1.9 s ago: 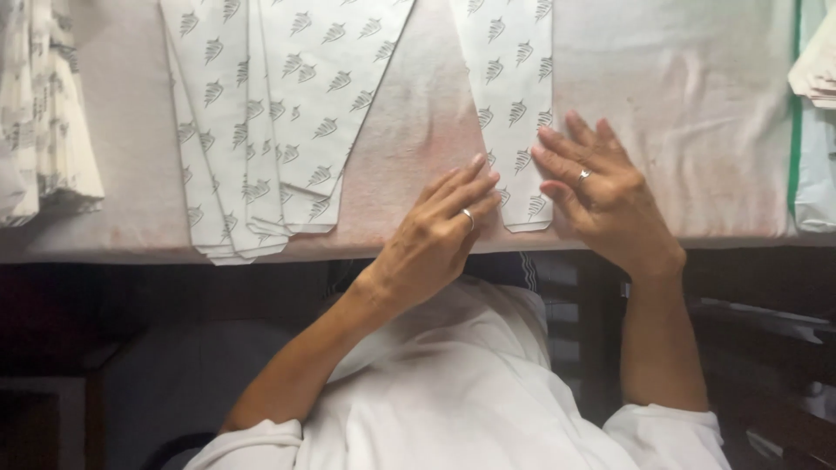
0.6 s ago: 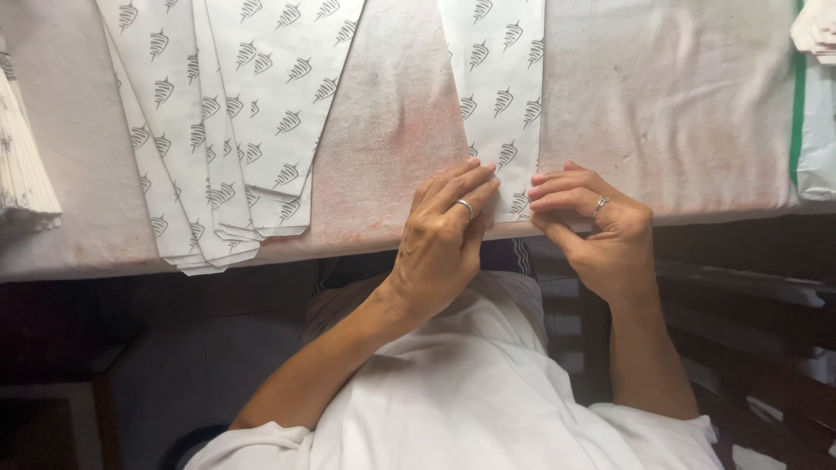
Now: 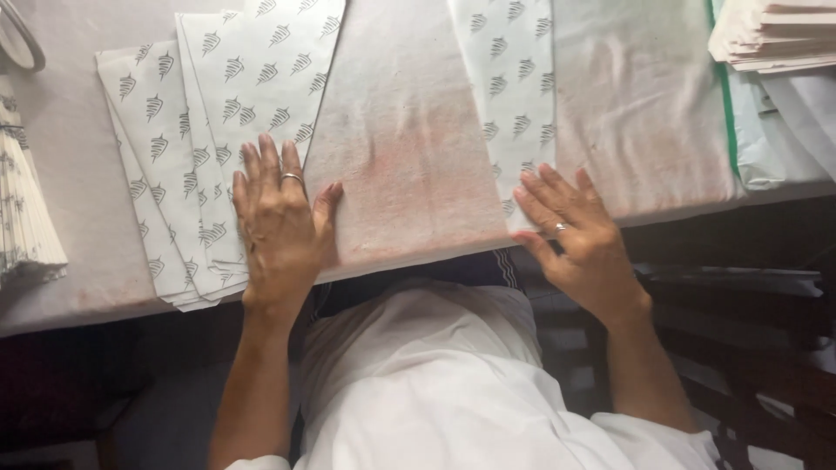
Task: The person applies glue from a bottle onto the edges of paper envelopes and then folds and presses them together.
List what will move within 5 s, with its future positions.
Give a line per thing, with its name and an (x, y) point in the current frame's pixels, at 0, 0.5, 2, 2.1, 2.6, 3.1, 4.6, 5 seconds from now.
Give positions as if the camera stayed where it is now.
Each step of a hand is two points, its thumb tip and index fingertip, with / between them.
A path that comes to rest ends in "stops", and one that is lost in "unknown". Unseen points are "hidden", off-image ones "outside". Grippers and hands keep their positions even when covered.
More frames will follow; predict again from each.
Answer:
white leaf-print paper envelope: (513, 98) (531, 122) (671, 90) stops
white leaf-print paper envelope: (272, 91) (361, 111) (463, 100) (466, 105) (474, 121) (473, 124) (606, 95) (606, 95)
white leaf-print paper envelope: hidden (252, 138) (252, 138) (252, 138) (252, 138) (252, 138) (252, 138) (321, 136)
left hand: (340, 185)/(290, 147) (470, 195)/(454, 164) (512, 178)/(486, 136) (493, 187)/(481, 167) (481, 244)/(483, 225) (478, 229)/(476, 228) (533, 192)/(545, 152) (304, 224)/(329, 155)
right hand: (512, 234)/(512, 194) (558, 224)/(554, 228) (626, 182)/(640, 163) (563, 220)/(577, 192) (490, 243)/(490, 225) (492, 228)/(500, 229) (681, 196)/(695, 176) (666, 189)/(671, 170)

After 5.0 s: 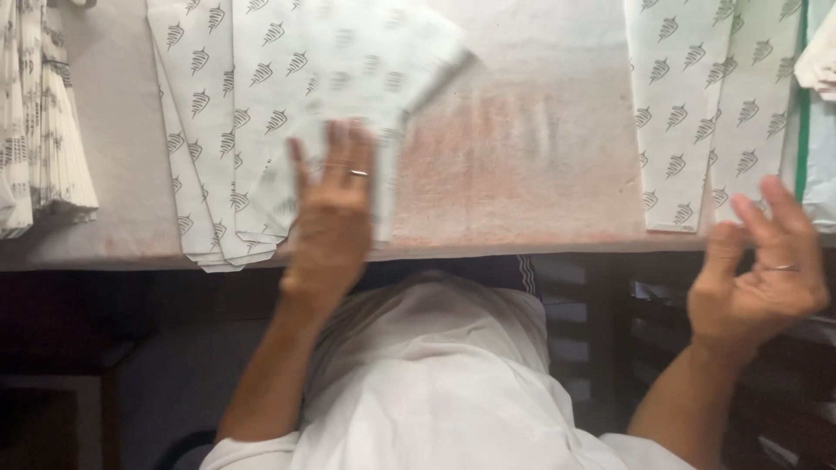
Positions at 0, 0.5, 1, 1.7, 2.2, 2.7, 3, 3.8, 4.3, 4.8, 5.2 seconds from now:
white leaf-print paper envelope: (675, 98) (675, 98) (675, 98) (675, 98) (689, 112) (683, 115) stops
white leaf-print paper envelope: (366, 111) (486, 113) (486, 115) (509, 111) (610, 101) (609, 111) stops
white leaf-print paper envelope: (411, 78) (393, 111) (393, 111) (393, 111) (393, 111) (407, 104) (432, 110) (477, 101) (479, 119) stops
left hand: (336, 199)/(372, 132) (463, 200)/(473, 183) (475, 243)/(475, 234) (485, 239)/(510, 205) (572, 215)/(614, 189) (438, 155)/(446, 97) (432, 168)/(426, 124) (500, 169)/(485, 107) (461, 242)/(468, 221) (461, 244)/(469, 237) (459, 235)/(468, 224)
right hand: (731, 217)/(737, 197) (492, 247)/(492, 228) (493, 243)/(490, 237) (583, 223)/(589, 200) (655, 219)/(666, 197) (626, 222)/(633, 198) (598, 221)/(599, 203) (596, 222)/(597, 205) (480, 260)/(483, 233) (483, 247)/(483, 237) (487, 236)/(488, 233)

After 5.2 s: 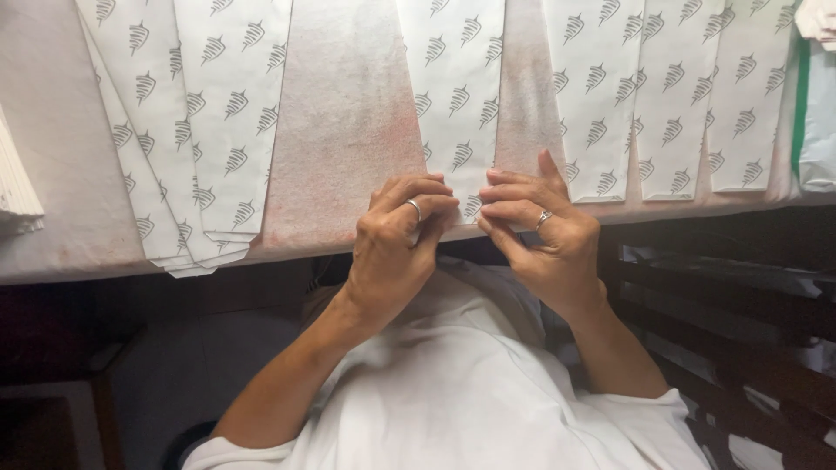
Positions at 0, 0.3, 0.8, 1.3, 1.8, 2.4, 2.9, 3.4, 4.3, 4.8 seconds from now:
white leaf-print paper envelope: (457, 89) (457, 78) (515, 70) (529, 70) stops
white leaf-print paper envelope: (232, 98) (232, 98) (232, 98) (232, 98) (232, 98) (438, 78) (446, 76) (428, 86) (422, 84) (422, 88)
left hand: (448, 217)/(457, 205) (453, 221)/(466, 174) (513, 204)/(524, 161) (513, 203)/(527, 164) (401, 164)/(402, 121) (521, 152)/(465, 92) (440, 224)/(447, 186) (449, 229)/(446, 204) (384, 195)/(399, 170) (446, 169)/(367, 101)
right hand: (478, 217)/(479, 214) (544, 212)/(551, 189) (592, 207)/(598, 177) (596, 198)/(595, 175) (588, 197)/(595, 177) (527, 207)/(526, 177) (477, 223)/(481, 197) (464, 229)/(469, 213) (477, 214)/(464, 205) (492, 219)/(448, 198)

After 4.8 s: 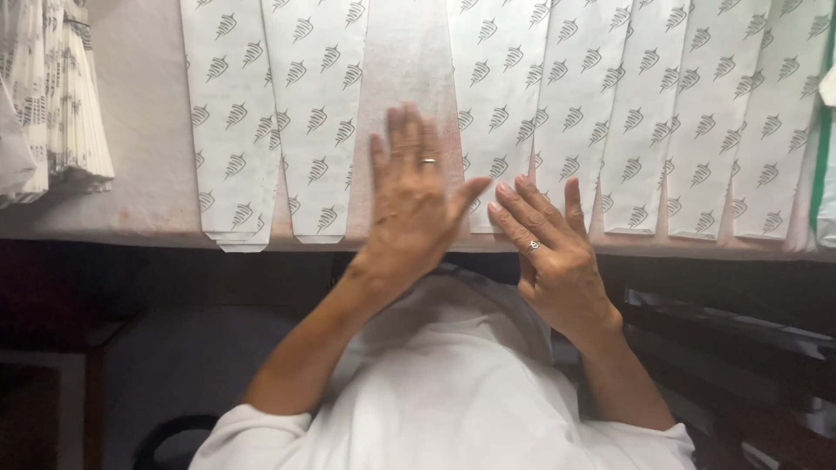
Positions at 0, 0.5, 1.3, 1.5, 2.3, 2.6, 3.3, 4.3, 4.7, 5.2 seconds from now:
white leaf-print paper envelope: (317, 102) (311, 102) (313, 101) (312, 101) (332, 101) (437, 107) (423, 110) stops
white leaf-print paper envelope: (232, 107) (232, 107) (232, 107) (232, 107) (232, 107) (232, 107) (232, 107) (232, 107) (216, 109) (225, 100)
left hand: (490, 181)/(426, 112) (364, 154)/(306, 108) (384, 148)/(305, 98) (362, 137)/(336, 134) (348, 98)/(283, 44) (438, 109)/(386, 40) (423, 238)/(422, 222) (422, 227)/(426, 217) (291, 172)/(220, 131) (239, 148)/(241, 155)
right hand: (527, 233)/(492, 206) (532, 232)/(491, 207) (529, 229)/(492, 207) (526, 228)/(491, 207) (525, 228)/(489, 205) (528, 227)/(491, 206) (439, 238)/(441, 224) (449, 225)/(444, 224) stops

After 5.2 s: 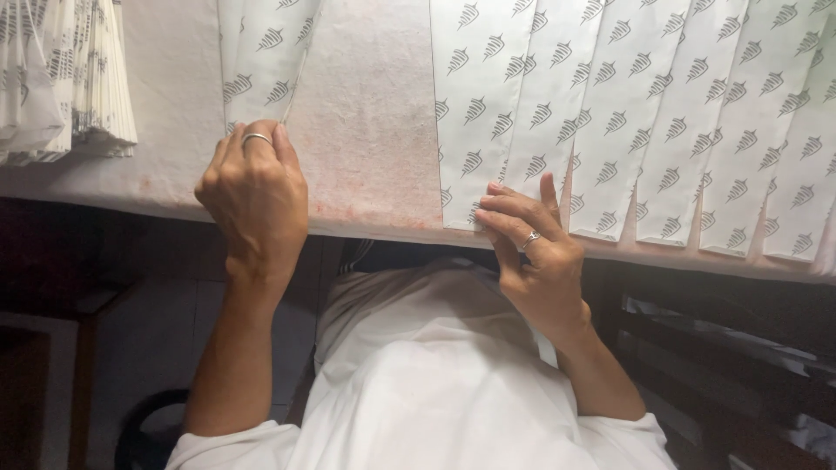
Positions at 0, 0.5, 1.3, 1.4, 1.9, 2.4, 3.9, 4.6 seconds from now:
white leaf-print paper envelope: (268, 72) (416, 82) (405, 98) (408, 92) (404, 94) (402, 86) (403, 92) (406, 83)
white leaf-print paper envelope: (262, 84) (262, 84) (262, 84) (262, 84) (262, 84) (262, 84) (257, 85) (319, 92)
left hand: (274, 124)/(276, 132) (412, 142)/(391, 137) (428, 146)/(399, 106) (429, 139)/(402, 98) (420, 214)/(412, 175) (401, 224)/(396, 202) (317, 166)/(250, 115) (377, 189)/(340, 137)
right hand: (490, 223)/(478, 220) (491, 223)/(476, 222) (494, 221)/(476, 219) (491, 221)/(477, 218) (497, 218)/(472, 200) (484, 208)/(471, 189) (422, 207)/(412, 205) (419, 211)/(407, 206)

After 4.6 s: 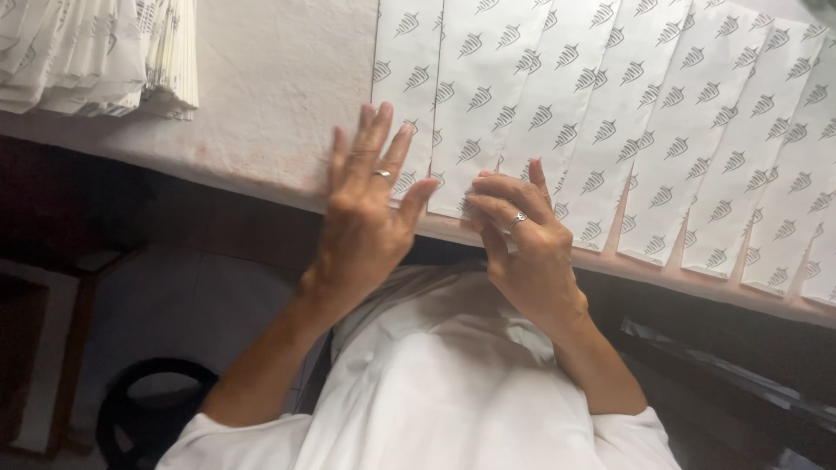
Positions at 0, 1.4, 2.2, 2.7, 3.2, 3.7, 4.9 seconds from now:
white leaf-print paper envelope: (405, 78) (401, 69) (413, 52) (394, 65) stops
left hand: (439, 184)/(411, 126) (385, 181)/(380, 179) (378, 178)/(388, 163) outside outside (371, 114)/(354, 101) (320, 172)/(313, 165)
right hand: (477, 210)/(468, 204) (404, 189)/(402, 192) (414, 186)/(408, 186) (436, 213)/(430, 210) (460, 211)/(450, 204) (468, 204)/(461, 198) (332, 182)/(329, 184)

